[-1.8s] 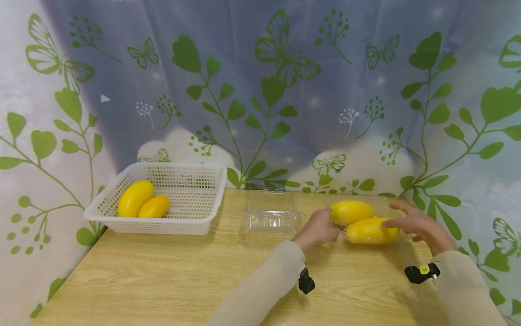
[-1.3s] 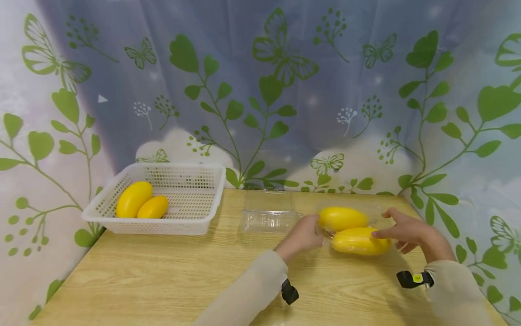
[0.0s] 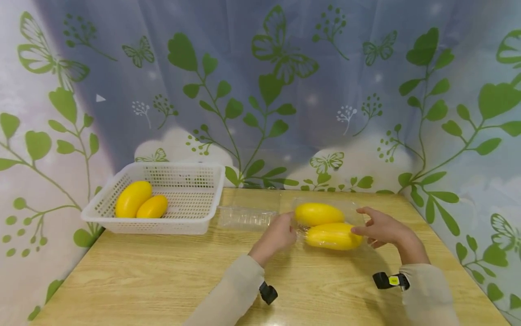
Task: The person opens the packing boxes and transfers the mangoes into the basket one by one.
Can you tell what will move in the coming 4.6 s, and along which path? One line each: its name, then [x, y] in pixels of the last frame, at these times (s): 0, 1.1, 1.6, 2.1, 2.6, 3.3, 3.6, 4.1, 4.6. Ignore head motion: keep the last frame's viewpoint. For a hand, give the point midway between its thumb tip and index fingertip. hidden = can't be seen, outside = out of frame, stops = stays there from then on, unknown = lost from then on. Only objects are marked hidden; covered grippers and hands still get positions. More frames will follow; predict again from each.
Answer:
left hand: [294, 218] [295, 218] [295, 218] [301, 218] [306, 225] [305, 225] [303, 226] [303, 229] [308, 227]
right hand: [350, 217] [350, 218] [350, 217] [360, 214] [358, 221] [358, 225] stops

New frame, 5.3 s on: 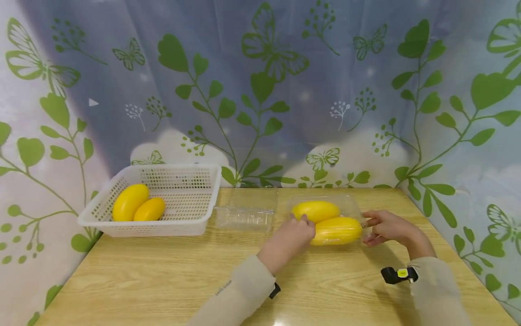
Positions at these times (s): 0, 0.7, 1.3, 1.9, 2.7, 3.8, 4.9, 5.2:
left hand: [306, 228] [307, 236] [299, 213] [295, 221] [301, 229] [299, 230] [299, 215] [297, 210]
right hand: [362, 222] [358, 222] [359, 220] [351, 217] [342, 223] [361, 195] [355, 216] [356, 218]

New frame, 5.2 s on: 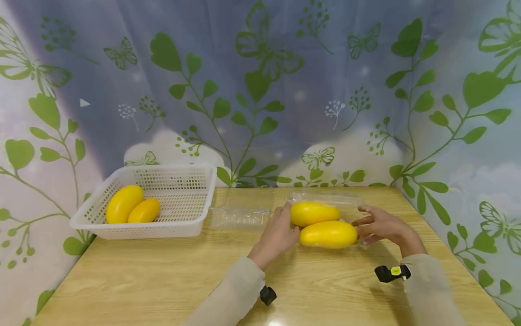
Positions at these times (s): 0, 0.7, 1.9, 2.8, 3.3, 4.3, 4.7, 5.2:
yellow mango: [328, 235] [328, 235] [329, 240] [332, 242] stops
left hand: [293, 210] [295, 199] [329, 228] [335, 237] [336, 241] [341, 240] [339, 237] [336, 231]

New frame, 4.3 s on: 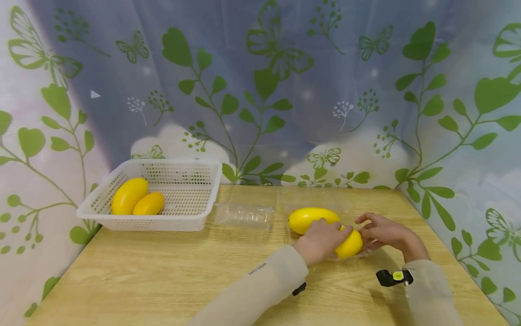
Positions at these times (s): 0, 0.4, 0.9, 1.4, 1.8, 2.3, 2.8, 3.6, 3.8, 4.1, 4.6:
yellow mango: [338, 244] [338, 242] [336, 241] [337, 242] [336, 242] [329, 236] [318, 225] [296, 209] [287, 205] [278, 199] [269, 195]
left hand: [343, 241] [342, 238] [339, 232] [343, 238] [344, 236] [337, 231] [326, 219] [303, 205] [296, 200] [287, 194] [278, 189]

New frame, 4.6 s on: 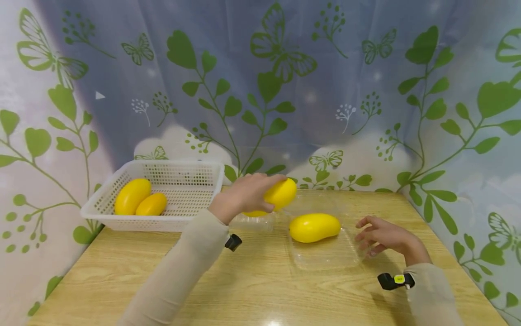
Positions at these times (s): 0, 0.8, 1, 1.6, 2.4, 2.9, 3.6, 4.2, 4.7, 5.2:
yellow mango: [271, 197] [247, 184] [243, 181] [217, 173] [193, 175] [185, 175] [180, 182] [175, 187] [175, 191] [174, 195]
left hand: [280, 191] [257, 177] [252, 173] [228, 167] [208, 166] [200, 165] [194, 170] [187, 176] [187, 181] [184, 185]

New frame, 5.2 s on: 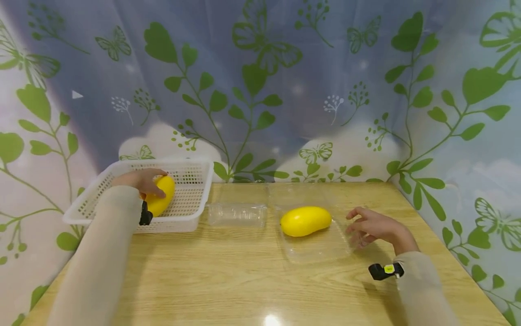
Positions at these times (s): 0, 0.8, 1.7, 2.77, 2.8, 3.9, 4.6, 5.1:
left hand: [172, 184] [169, 181] [209, 153] [296, 203] [297, 204] [307, 215] [315, 221] [314, 216]

